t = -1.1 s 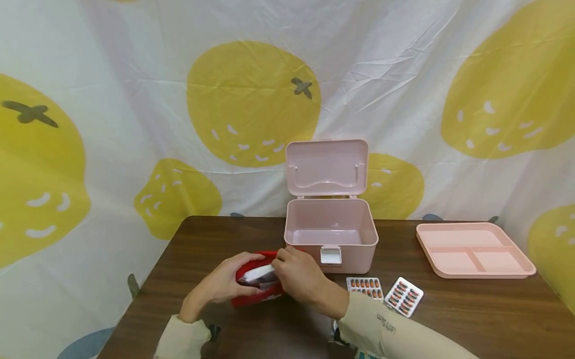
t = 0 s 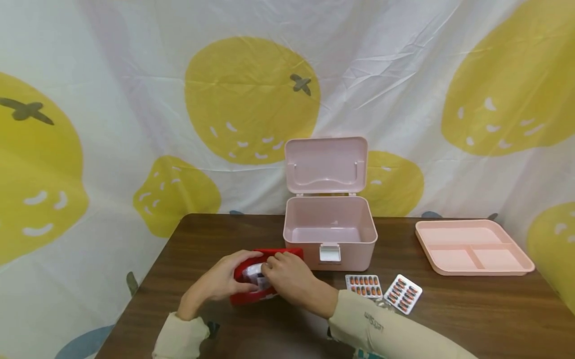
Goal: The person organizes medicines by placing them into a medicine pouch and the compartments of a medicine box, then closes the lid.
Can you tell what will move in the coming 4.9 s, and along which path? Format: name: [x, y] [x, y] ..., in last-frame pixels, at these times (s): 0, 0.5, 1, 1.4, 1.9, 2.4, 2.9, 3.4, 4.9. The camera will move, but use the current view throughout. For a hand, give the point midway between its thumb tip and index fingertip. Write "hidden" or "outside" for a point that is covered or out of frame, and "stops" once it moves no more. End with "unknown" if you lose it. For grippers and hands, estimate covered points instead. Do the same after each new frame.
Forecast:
white plastic-wrapped medical packet: [256, 273] [257, 276] [257, 277] [256, 277] [253, 276] [256, 278] [257, 276] [257, 278] [269, 275]
left hand: [265, 265] [259, 260] [257, 261] [257, 259] [257, 258] [262, 258] [261, 253] [259, 250] [264, 254]
right hand: [273, 267] [276, 270] [270, 271] [270, 272] [264, 268] [271, 274] [269, 269] [267, 269] [287, 260]

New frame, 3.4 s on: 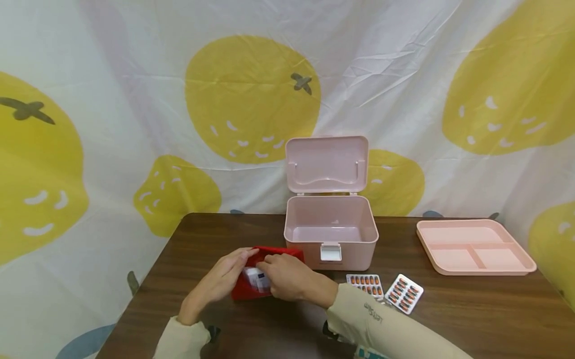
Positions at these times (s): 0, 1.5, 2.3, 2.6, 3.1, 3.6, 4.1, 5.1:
red first-aid pouch: [264, 274] [269, 274] [270, 278] [270, 279] [275, 277] stops
white plastic-wrapped medical packet: [258, 277] [270, 275] [271, 279] [273, 280] [278, 275] [280, 273] stops
left hand: [259, 249] [264, 253] [263, 270] [264, 269] [267, 266] [261, 260] [259, 259] [264, 274]
right hand: [268, 268] [288, 259] [319, 257] [299, 279] [257, 312] [248, 296] [254, 289] [262, 288]

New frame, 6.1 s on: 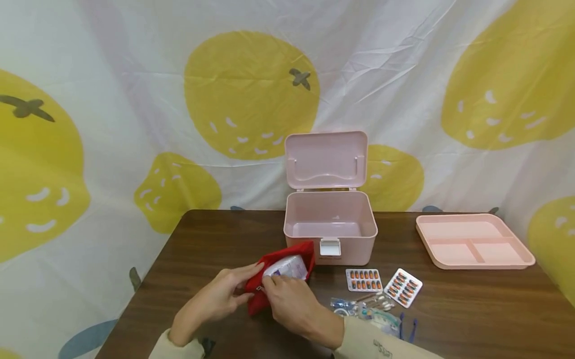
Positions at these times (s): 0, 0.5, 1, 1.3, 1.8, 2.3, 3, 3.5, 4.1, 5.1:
right hand: [272, 283] [271, 284] [273, 280] [276, 279] [277, 281] [286, 264] [302, 252] [303, 253] [305, 251] [255, 283]

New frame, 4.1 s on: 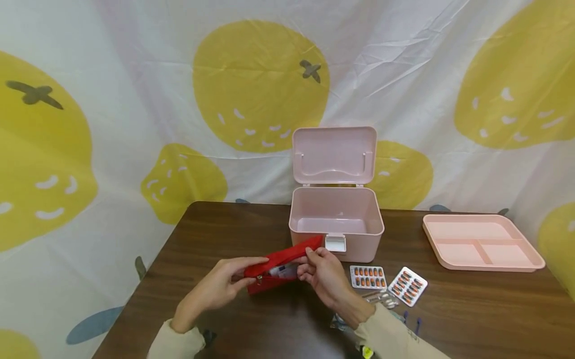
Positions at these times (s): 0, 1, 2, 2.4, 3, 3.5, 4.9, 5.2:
white plastic-wrapped medical packet: [285, 270] [288, 262] [281, 263] [277, 264] hidden hidden [294, 261] hidden
right hand: [310, 247] [259, 277] [285, 254] [281, 252] [283, 250] [283, 258] [275, 272] [286, 269]

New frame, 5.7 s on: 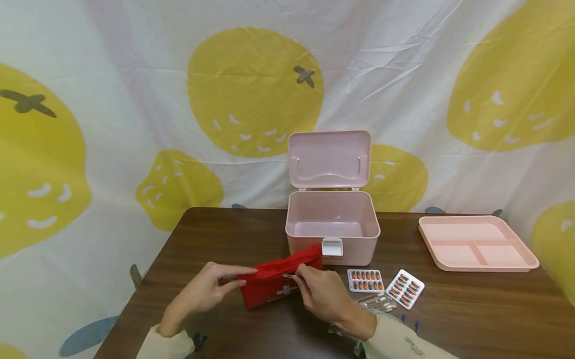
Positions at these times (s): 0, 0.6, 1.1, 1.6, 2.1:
red first-aid pouch: [281, 278] [275, 282] [276, 282] [290, 266] [319, 228]
left hand: [257, 274] [247, 273] [248, 267] [256, 250] [283, 213]
right hand: [299, 274] [321, 266] [320, 264] [330, 255] [360, 218]

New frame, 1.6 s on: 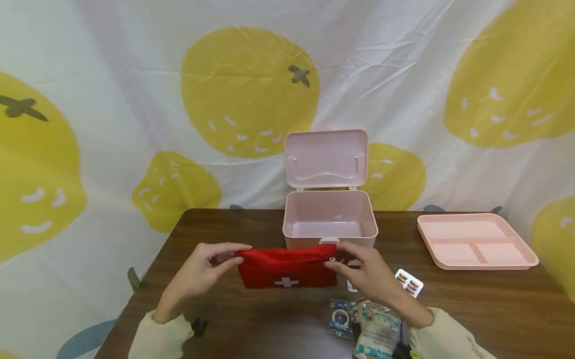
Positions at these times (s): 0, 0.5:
red first-aid pouch: [287, 267] [316, 229]
left hand: [253, 252] [279, 214]
right hand: [327, 256] [357, 218]

